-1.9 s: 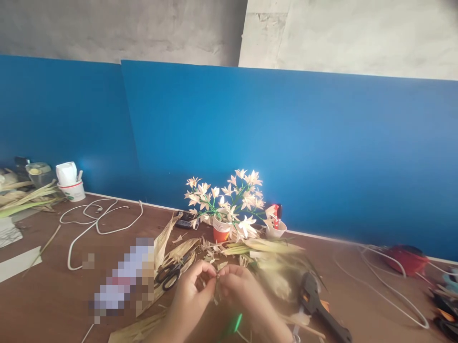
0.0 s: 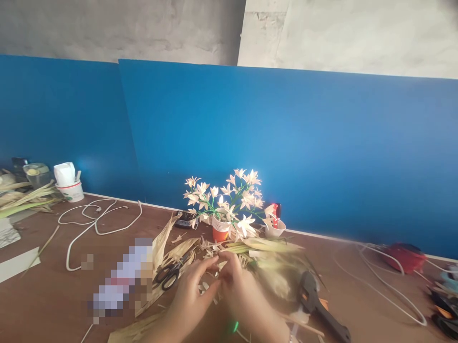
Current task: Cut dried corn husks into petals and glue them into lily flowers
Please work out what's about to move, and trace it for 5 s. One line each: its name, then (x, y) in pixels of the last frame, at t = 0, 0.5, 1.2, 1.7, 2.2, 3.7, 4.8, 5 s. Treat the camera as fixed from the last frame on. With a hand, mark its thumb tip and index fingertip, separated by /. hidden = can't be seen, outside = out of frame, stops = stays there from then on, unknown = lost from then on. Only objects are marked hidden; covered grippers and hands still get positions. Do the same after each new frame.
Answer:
left hand: (214, 281)/(220, 260) (216, 276)/(224, 276) (210, 267)/(216, 270) (211, 267)/(215, 272) (210, 279)/(223, 263) (210, 274)/(216, 280) (215, 272)/(217, 280) (215, 266)/(216, 274)
right hand: (229, 283)/(218, 260) (229, 277)/(219, 256) (223, 281)/(212, 269) (227, 278)/(219, 275) (228, 277)/(224, 285) (231, 274)/(225, 287) (217, 278)/(218, 293) (220, 279)/(220, 293)

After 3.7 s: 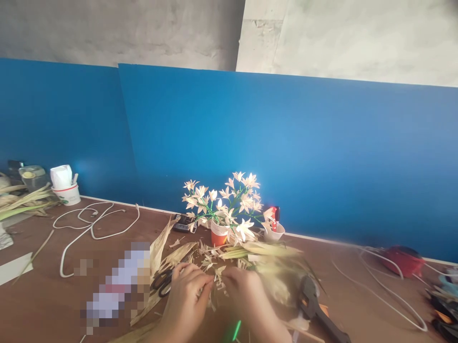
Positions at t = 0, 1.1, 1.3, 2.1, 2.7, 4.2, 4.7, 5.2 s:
black hot glue gun: (314, 306) (314, 306) (314, 306) (314, 306) (314, 306) (314, 306) (314, 308) (291, 289)
small corn husk flower piece: (218, 277) (216, 276) (217, 275) (219, 283) (226, 269) (238, 273) (238, 281) (238, 272)
left hand: (208, 279)/(214, 286) (213, 278)/(216, 286) (213, 272)/(215, 280) (217, 279)/(217, 287) (225, 276)/(233, 270) (237, 275)/(236, 283) stops
right hand: (229, 280)/(224, 293) (215, 283)/(216, 300) (218, 285)/(218, 299) (226, 276)/(222, 284) (233, 271)/(233, 278) (300, 285)/(292, 286) (330, 325)/(315, 304) (266, 286)/(273, 290)

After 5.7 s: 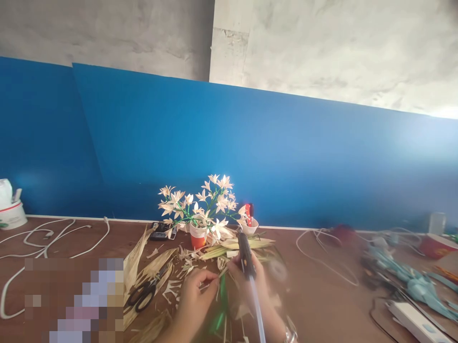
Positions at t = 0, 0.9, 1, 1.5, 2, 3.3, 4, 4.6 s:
black hot glue gun: (247, 261) (230, 276) stops
small corn husk flower piece: (220, 273) (210, 261) stops
left hand: (217, 278)/(219, 284) (210, 266)/(211, 272) stops
right hand: (228, 262)/(236, 265) (227, 283)/(229, 287) (227, 282)/(228, 286) (230, 285)/(231, 288) stops

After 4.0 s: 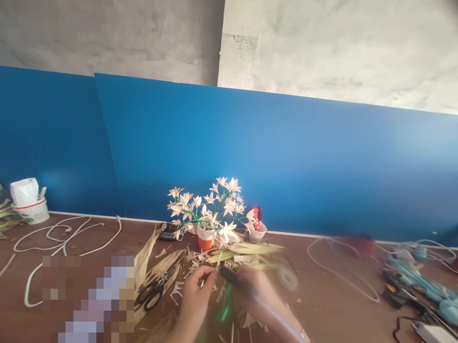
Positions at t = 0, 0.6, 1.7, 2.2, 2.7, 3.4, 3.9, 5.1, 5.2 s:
black hot glue gun: (237, 282) (237, 282) (237, 282) (237, 282) (237, 281) (234, 267) (234, 264) (244, 268) (241, 272)
small corn husk flower piece: (217, 265) (217, 265) (217, 265) (217, 266) (215, 260) (239, 294) (229, 278) (212, 260) (211, 258)
left hand: (217, 271)/(218, 277) (217, 271)/(218, 276) (217, 271)/(218, 277) (218, 270)/(219, 276) (216, 271)/(216, 276) (237, 299)/(234, 305) (230, 292)/(229, 296) (214, 268)/(214, 273) (210, 265)/(210, 270)
right hand: (240, 291)/(240, 296) (240, 292)/(241, 296) (239, 290)/(241, 295) (239, 289)/(242, 295) (243, 287)/(243, 287) (251, 287)/(241, 269) (246, 282)/(240, 277) (243, 278)/(240, 279) (240, 278)/(239, 281)

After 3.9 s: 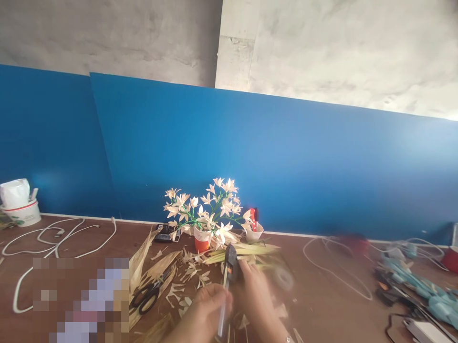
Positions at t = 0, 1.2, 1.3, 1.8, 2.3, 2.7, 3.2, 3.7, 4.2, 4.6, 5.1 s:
black hot glue gun: (230, 265) (241, 269) (238, 272) (230, 278) (230, 278) (231, 278) (231, 279) (231, 278) (262, 284) (286, 288) (289, 293)
small corn husk flower piece: (225, 279) (209, 261) (208, 259) (210, 262) (211, 263) (211, 263) (211, 263) (211, 261) (213, 267) (214, 265) (202, 272)
left hand: (227, 292)/(226, 297) (211, 269)/(210, 274) (207, 266)/(207, 272) (207, 269)/(209, 275) (209, 270)/(210, 276) (209, 270)/(210, 276) (209, 270)/(210, 276) (210, 268)/(210, 274) (210, 272)/(212, 278) (214, 269)/(214, 273) (198, 275)/(198, 282)
right hand: (242, 283)/(237, 277) (239, 278)/(237, 279) (236, 279)/(236, 281) (226, 280)/(231, 289) (232, 283)/(234, 291) (233, 285)/(235, 292) (233, 285)/(235, 292) (233, 284)/(233, 288) unknown

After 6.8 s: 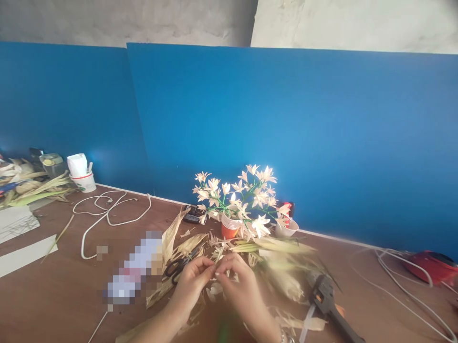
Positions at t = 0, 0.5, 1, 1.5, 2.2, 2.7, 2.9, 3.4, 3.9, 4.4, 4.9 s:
left hand: (219, 265)/(216, 273) (218, 267)/(215, 276) (218, 270)/(217, 278) (216, 272)/(218, 281) (219, 269)/(217, 275) (222, 274)/(220, 265) (218, 275)/(217, 270) (215, 272)/(218, 275) (217, 274)/(219, 278) (218, 270)/(216, 267) (219, 271)/(214, 279)
right hand: (221, 274)/(219, 276) (223, 264)/(226, 269) (228, 266)/(226, 269) (230, 268)/(227, 271) (234, 258)/(231, 249) (228, 258)/(231, 265) (228, 258)/(230, 265) (225, 259)/(228, 267) (224, 262)/(226, 267) (224, 262)/(228, 266) (229, 259)/(231, 263)

